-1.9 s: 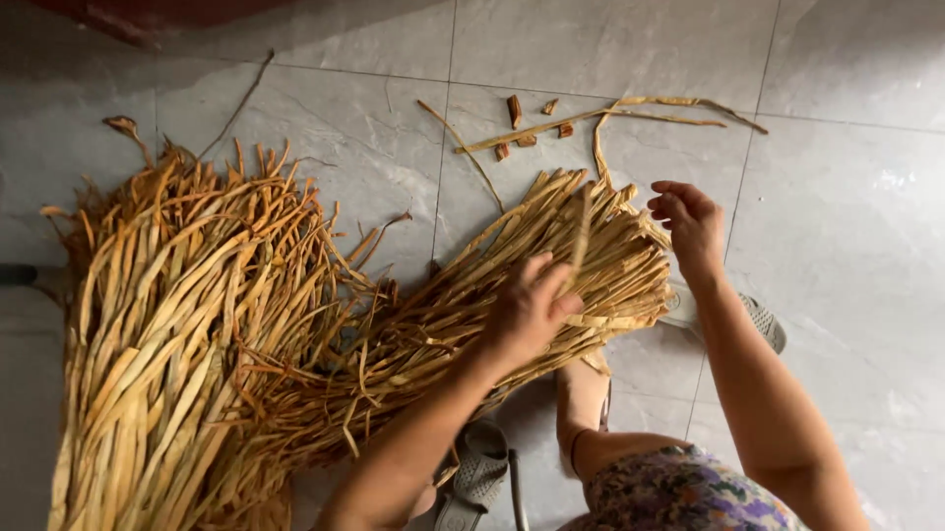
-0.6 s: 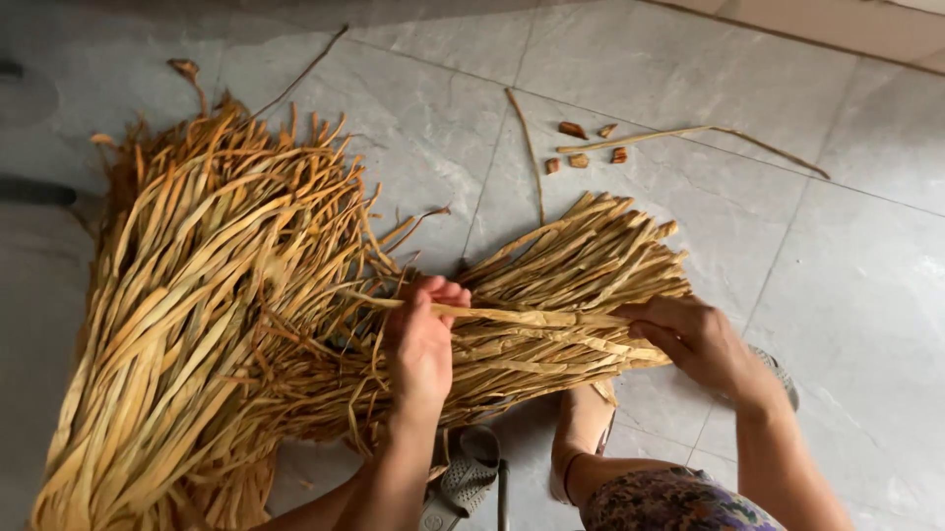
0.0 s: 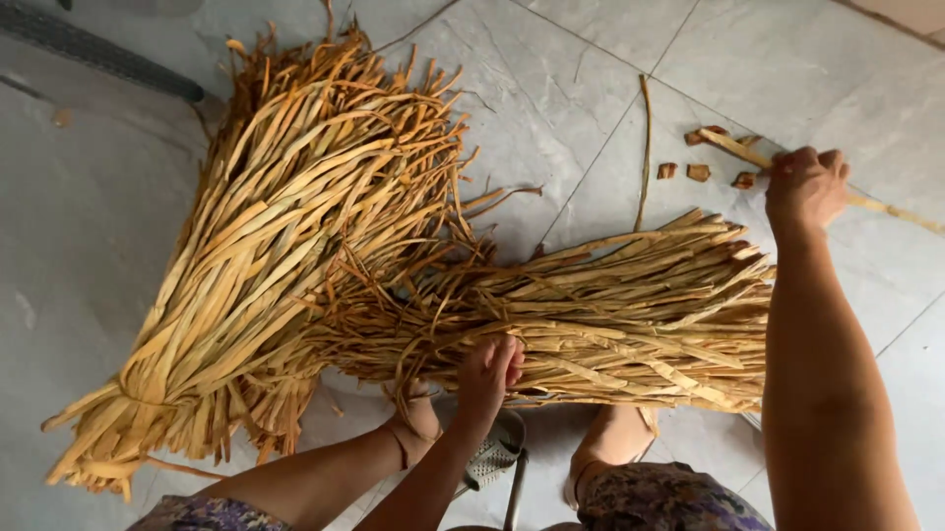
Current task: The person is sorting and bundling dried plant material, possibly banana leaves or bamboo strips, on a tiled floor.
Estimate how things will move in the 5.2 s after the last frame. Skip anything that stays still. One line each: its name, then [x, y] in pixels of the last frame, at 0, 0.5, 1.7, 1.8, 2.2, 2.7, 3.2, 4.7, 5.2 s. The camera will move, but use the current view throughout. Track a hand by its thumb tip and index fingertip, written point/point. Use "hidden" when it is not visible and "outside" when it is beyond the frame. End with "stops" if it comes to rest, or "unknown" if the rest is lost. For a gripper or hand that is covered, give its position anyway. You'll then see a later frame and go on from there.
smaller bundle of dried stalks: [569, 324] [569, 324] [569, 324] [569, 324] [600, 303] [593, 306] [587, 302] [611, 290] [611, 290]
flat orange-tipped binding strip: [645, 150] [645, 150] [645, 150] [645, 150] [645, 150] [645, 150] [645, 150] [631, 183] [667, 201]
long pale dried strip: [827, 187] [814, 331] [638, 292] [633, 287] hidden hidden hidden hidden hidden
left hand: [509, 338]/[516, 353] [651, 323]/[643, 232] [566, 311]/[560, 303] [566, 306]/[559, 298] [564, 286]/[556, 289] [569, 303]/[559, 278] [569, 290]/[555, 275] [618, 225]/[616, 216] [656, 234]/[644, 245]
right hand: [778, 164]/[785, 156] [735, 336]/[738, 323] [675, 317]/[680, 308] [653, 331]/[655, 330] [708, 303]/[713, 298] [692, 298]/[715, 273] [614, 316]/[627, 300] [660, 404]/[663, 399] [679, 426]/[674, 421]

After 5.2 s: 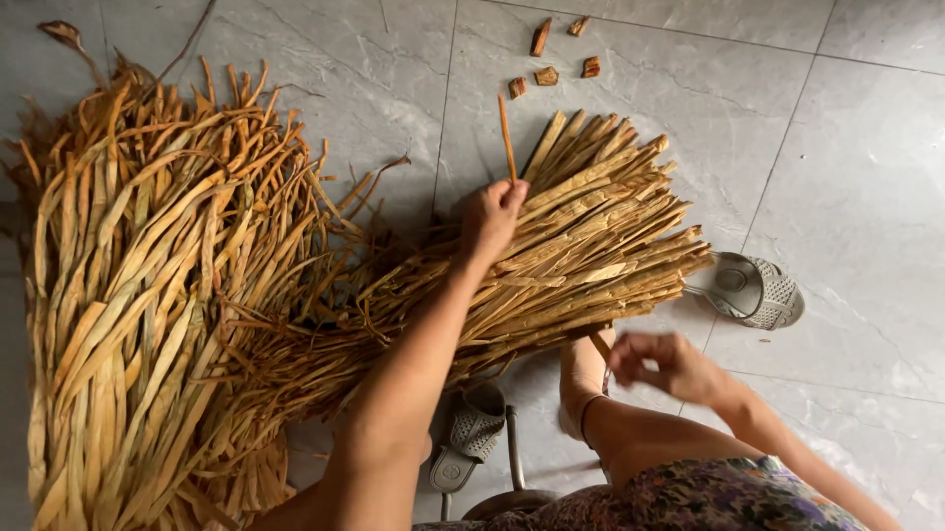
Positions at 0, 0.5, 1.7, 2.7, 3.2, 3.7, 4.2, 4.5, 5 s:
smaller bundle of dried stalks: [509, 265] [498, 274] [504, 247] [504, 248] [509, 255] [497, 252] [520, 276] stops
flat orange-tipped binding strip: [509, 159] [557, 263] [642, 327] [643, 327] [638, 338] [624, 335] [501, 152] [508, 154] [504, 161]
left hand: [526, 184]/[522, 197] [526, 221]/[527, 209] [567, 278]/[561, 265] [568, 296]/[567, 287] [629, 244]/[628, 254] [540, 319]/[573, 292] [509, 164]/[492, 164] [522, 175]/[512, 178] [518, 168]/[514, 183]
right hand: [619, 373]/[613, 370] [545, 216]/[541, 209] [646, 336]/[639, 333] [656, 344]/[648, 340] [656, 357]/[649, 353] [640, 341]/[627, 333] [600, 348]/[592, 342] [575, 340]/[564, 335] [584, 332]/[570, 335]

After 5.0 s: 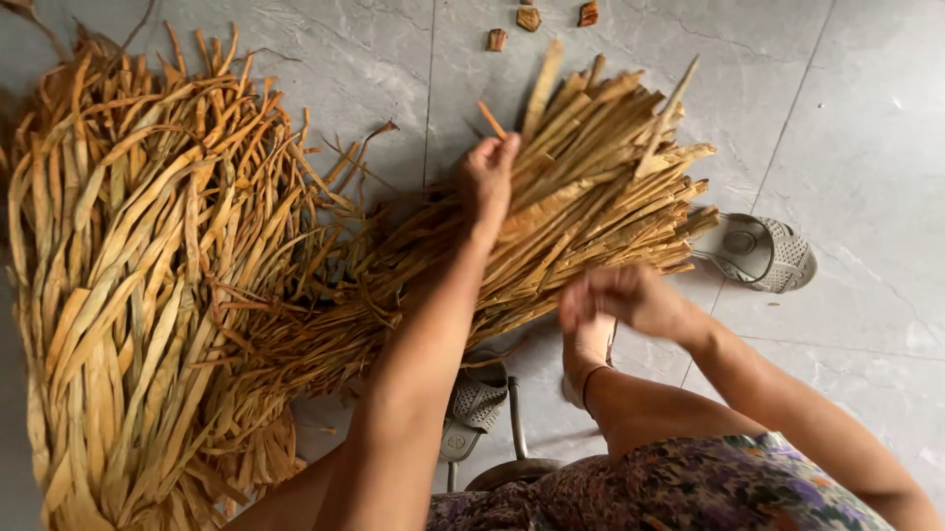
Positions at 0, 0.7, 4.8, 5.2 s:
smaller bundle of dried stalks: [517, 236] [460, 297] hidden [509, 159]
flat orange-tipped binding strip: [493, 122] [554, 261] hidden hidden
crinkled yellow dried strand: hidden hidden [350, 254] [186, 219]
left hand: [515, 137]/[511, 153] [539, 220]/[541, 221] [342, 290]/[324, 284] outside/[57, 210]
right hand: [580, 309]/[565, 311] [541, 231]/[524, 178] unknown

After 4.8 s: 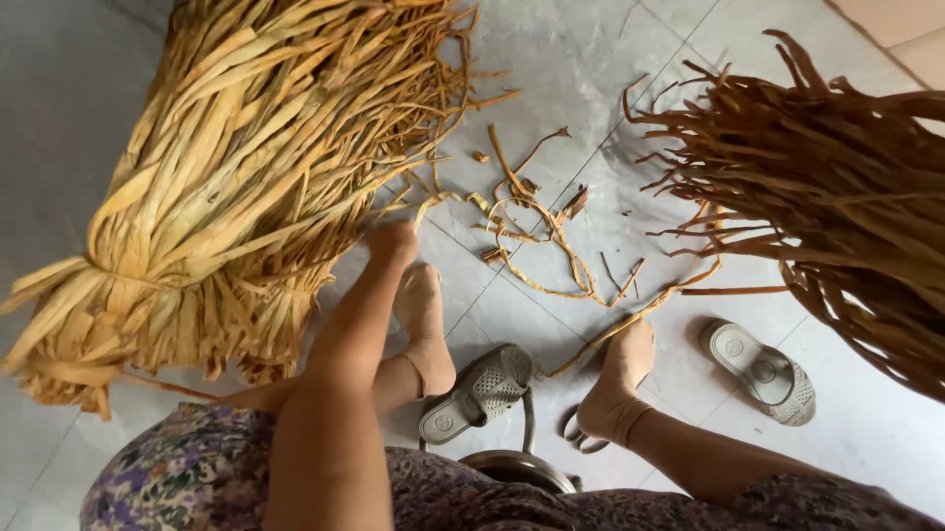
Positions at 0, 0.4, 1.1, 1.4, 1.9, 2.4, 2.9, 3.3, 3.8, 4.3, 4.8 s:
smaller bundle of dried stalks: hidden [884, 171] outside outside outside outside outside outside [932, 254] [691, 207] [765, 224]
long twisted dried strand: [638, 314] [638, 314] [638, 314] [638, 314] [638, 314] [638, 314] [689, 260] [528, 91] outside [627, 2] outside
thin curved dried strand: [539, 283] [539, 283] [539, 283] [539, 283] [590, 217] [571, 93] hidden hidden hidden hidden hidden
crinkled yellow dried strand: [450, 198] [508, 73] [555, 42] hidden hidden hidden hidden hidden hidden hidden hidden
left hand: [425, 224]/[408, 210] outside [532, 140]/[532, 138] outside [614, 258]/[582, 254] [574, 90]/[579, 95] [676, 230]/[679, 221] outside outside [556, 6]/[586, 60] [779, 138]/[780, 161]

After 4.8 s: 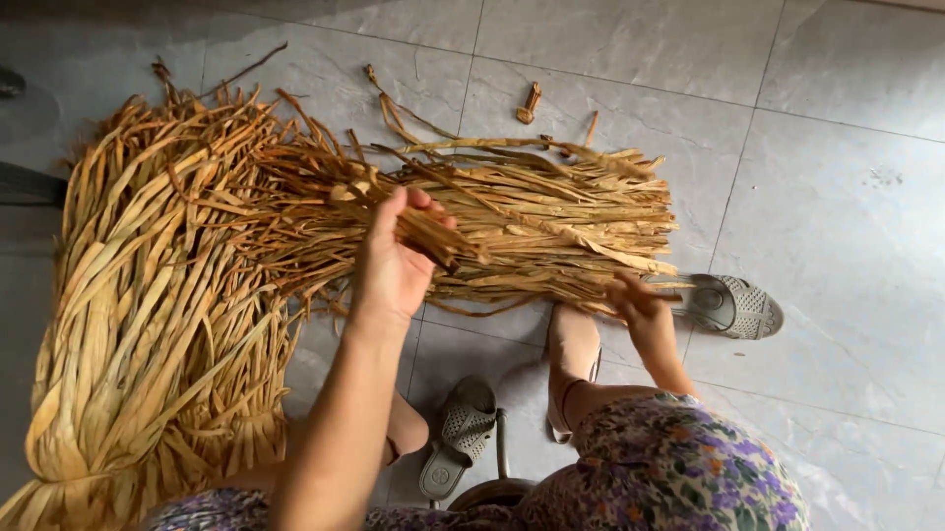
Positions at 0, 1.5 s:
long twisted dried strand: [421, 229] [490, 211]
left hand: [395, 194]/[417, 202] [403, 233]/[426, 228]
right hand: [614, 302]/[615, 282] [578, 257]/[558, 225]

